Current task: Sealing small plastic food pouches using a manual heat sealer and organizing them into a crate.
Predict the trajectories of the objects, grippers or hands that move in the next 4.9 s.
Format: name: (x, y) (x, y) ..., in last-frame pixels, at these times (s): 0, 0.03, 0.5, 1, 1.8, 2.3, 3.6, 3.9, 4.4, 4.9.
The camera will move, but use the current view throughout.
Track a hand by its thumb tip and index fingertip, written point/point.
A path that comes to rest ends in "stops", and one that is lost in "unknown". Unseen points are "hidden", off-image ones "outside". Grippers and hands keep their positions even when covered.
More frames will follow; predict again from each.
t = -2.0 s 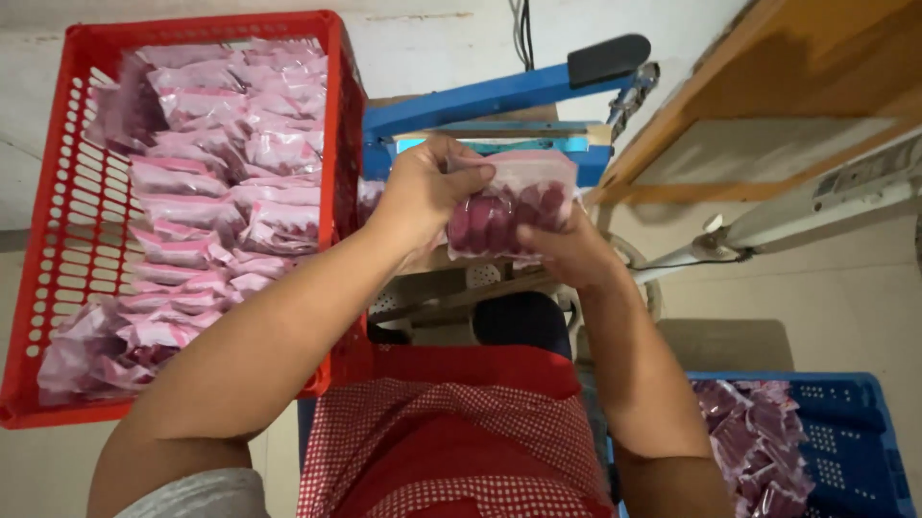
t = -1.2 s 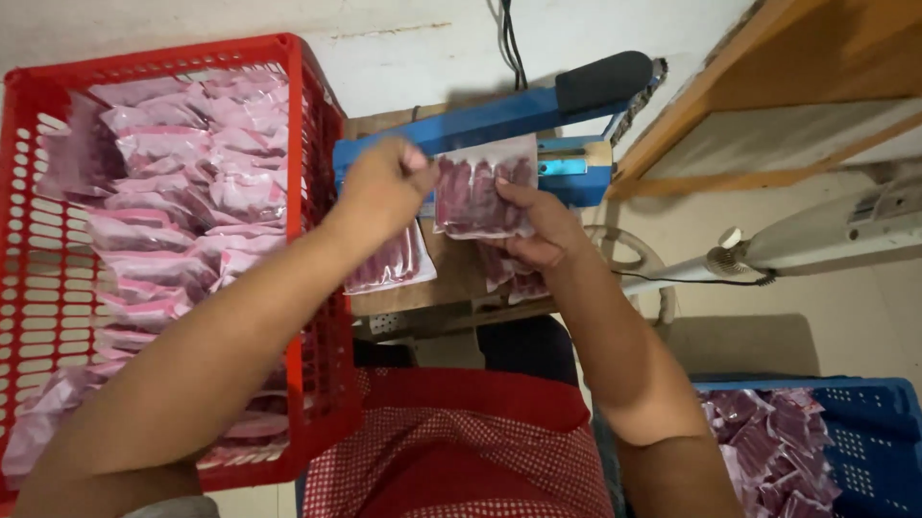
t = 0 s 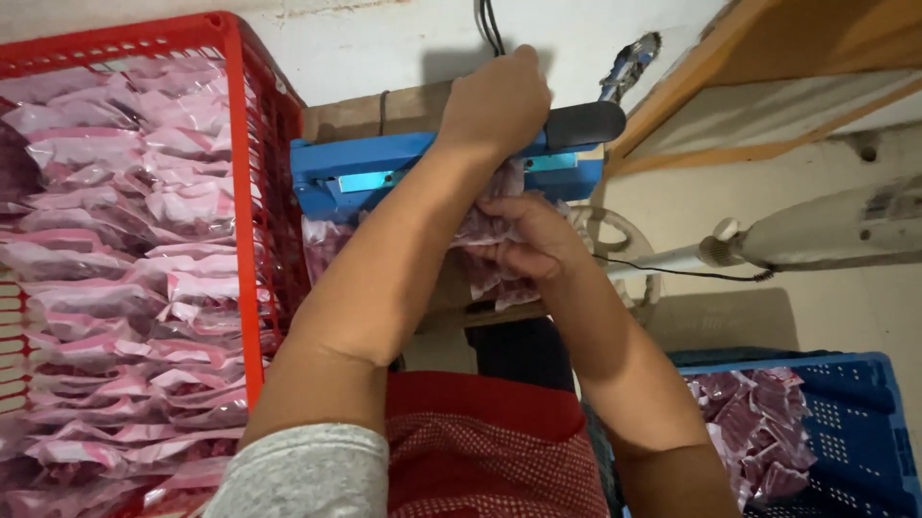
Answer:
blue heat sealer lever: (468, 144) (469, 144) (467, 129) (482, 104) (482, 104) (482, 104) (482, 104) (482, 104) (470, 143) (470, 140)
pink plastic sausage pouch: (490, 204) (491, 204) (478, 199) (460, 223) (471, 259) stops
pink plastic sausage pouch: (326, 248) (326, 248) (326, 248) (326, 248) (344, 270) (371, 316) (483, 192) (484, 184) (498, 204) (502, 202)
left hand: (525, 85)/(526, 81) (526, 84)/(526, 81) (570, 57)/(526, 61) unknown
right hand: (476, 204)/(472, 189) (476, 205)/(471, 189) (472, 200)/(466, 190) (473, 229)/(473, 218) (362, 265)/(384, 244) (389, 304)/(396, 245) (501, 180)/(494, 186) (502, 180)/(490, 181) (506, 190)/(488, 182) (499, 195)/(488, 190)

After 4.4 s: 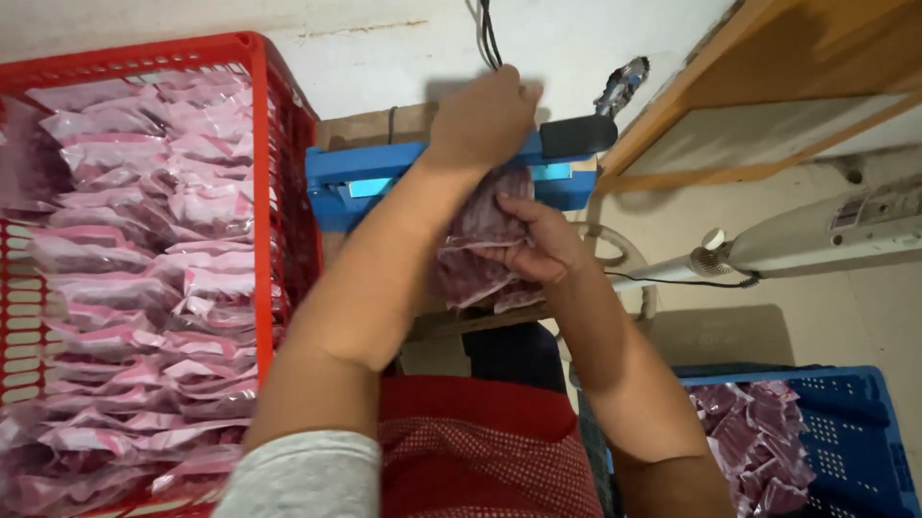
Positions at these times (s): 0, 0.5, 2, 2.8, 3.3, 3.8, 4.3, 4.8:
blue heat sealer lever: (464, 152) (464, 150) (482, 117) stops
pink plastic sausage pouch: (490, 210) (494, 209) (393, 242) (394, 256) (394, 256) (394, 256) hidden hidden
pink plastic sausage pouch: hidden hidden hidden hidden hidden (347, 181) (377, 251) (372, 259)
pink plastic sausage pouch: hidden hidden hidden hidden hidden (318, 238) (336, 249) (357, 262)
left hand: (534, 89)/(519, 95) (510, 100)/(509, 111) outside (58, 127)/(65, 123) outside (216, 198)/(240, 200) (360, 201)/(372, 191) (340, 279)/(337, 259)
right hand: (497, 196)/(482, 190) (491, 202)/(481, 197) (392, 247)/(393, 228) (459, 324)/(457, 295) (506, 291)/(506, 271) (492, 295)/(497, 268) (399, 257)/(425, 209) (386, 259)/(413, 235)

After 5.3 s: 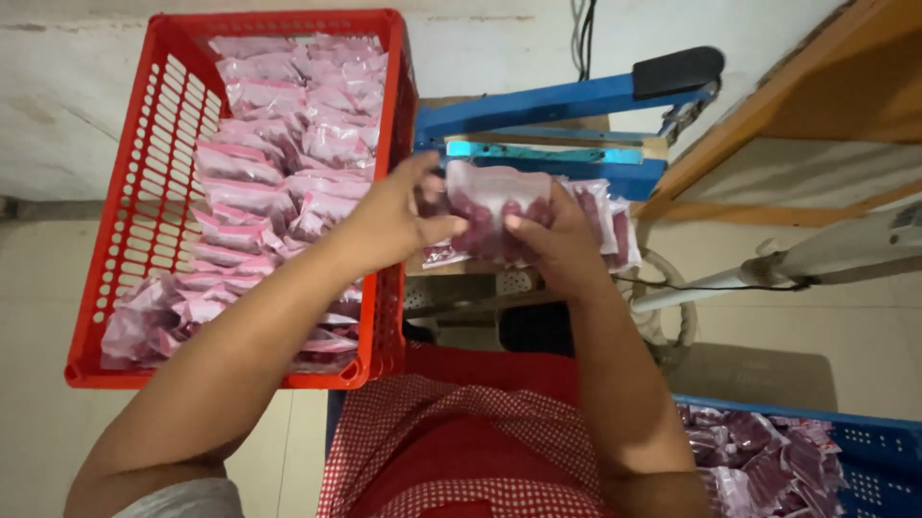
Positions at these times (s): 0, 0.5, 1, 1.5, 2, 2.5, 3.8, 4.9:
blue heat sealer lever: (562, 101) (562, 101) (562, 101) (562, 101) (566, 110) (545, 134) (574, 96) (574, 96)
pink plastic sausage pouch: (498, 211) (559, 212) (569, 226) (551, 166) (554, 170) (559, 180) (557, 163) (589, 221)
pink plastic sausage pouch: (439, 237) (439, 237) (439, 237) (439, 237) (439, 237) (439, 237) (439, 237) (460, 212)
left hand: (464, 238)/(434, 162) (534, 183)/(527, 176) (541, 192)/(534, 192) (507, 166)/(499, 153) (623, 42)/(592, 44) (587, 84)/(583, 94) (535, 50)/(518, 51) (442, 186)/(444, 189)
right hand: (490, 224)/(505, 199) (614, 186)/(601, 175) (576, 237)/(574, 219) (569, 172)/(557, 171) (567, 177)/(555, 170) (567, 173)/(554, 171) (567, 167)/(567, 163) (598, 231)/(593, 214)

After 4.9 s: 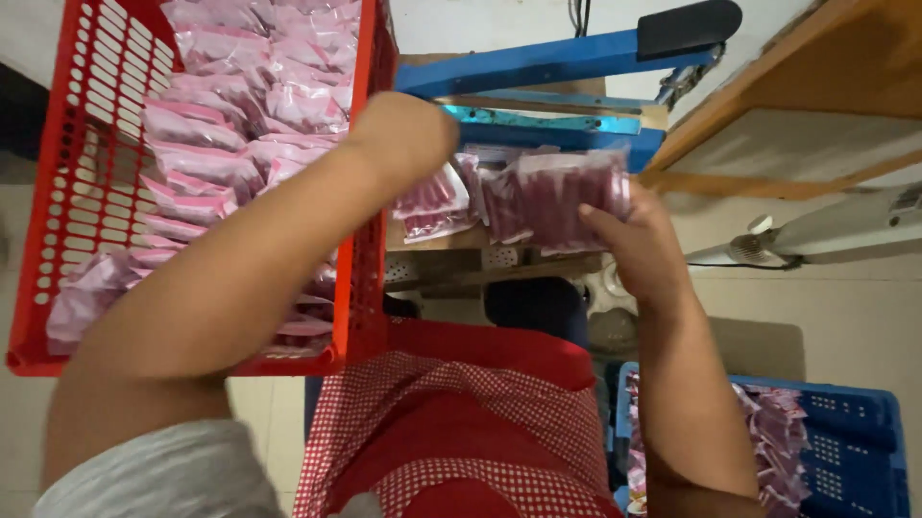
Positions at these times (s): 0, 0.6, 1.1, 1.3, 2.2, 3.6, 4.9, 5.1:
blue heat sealer lever: (562, 60) (562, 60) (562, 60) (562, 60) (562, 60) (539, 92) (563, 59) (563, 59)
pink plastic sausage pouch: (432, 189) (447, 224) (563, 176) (574, 170) (579, 208) (573, 116) (556, 134) (554, 137)
left hand: (414, 158)/(416, 160) (491, 169)/(454, 178) (515, 146)/(494, 62) (527, 138)/(519, 120) (513, 161)/(511, 165) (607, 39)/(595, 43) outside outside
right hand: (582, 211)/(577, 192) (483, 197)/(465, 141) (540, 168)/(545, 111) (567, 154)/(567, 110) (559, 221)/(560, 190) (546, 142)/(533, 140) (548, 149)/(547, 145) (549, 144)/(549, 136)

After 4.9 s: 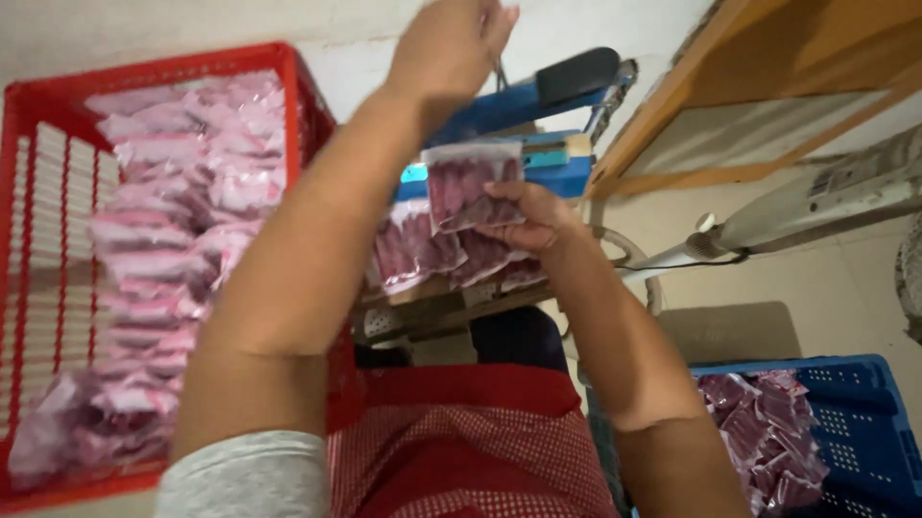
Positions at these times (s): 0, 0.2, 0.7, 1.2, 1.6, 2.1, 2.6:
pink plastic sausage pouch: (474, 186) (478, 183) (414, 233) (425, 222) (439, 221) (449, 212) (472, 224)
stack of pink sausage pouches: (497, 262) (497, 262) (497, 262) (480, 247) (483, 248) (476, 269) (483, 295)
left hand: (514, 8)/(495, 19) (406, 57)/(391, 77) (442, 359)/(419, 308) (404, 232)/(341, 229) (429, 235)/(371, 222) (432, 237)/(410, 214) (446, 237)/(433, 217)
right hand: (486, 189)/(485, 185) (485, 186)/(485, 176) (415, 237)/(438, 197) (519, 220)/(549, 205) (505, 235)/(531, 220) (509, 244)/(512, 230) (502, 243)/(485, 223)

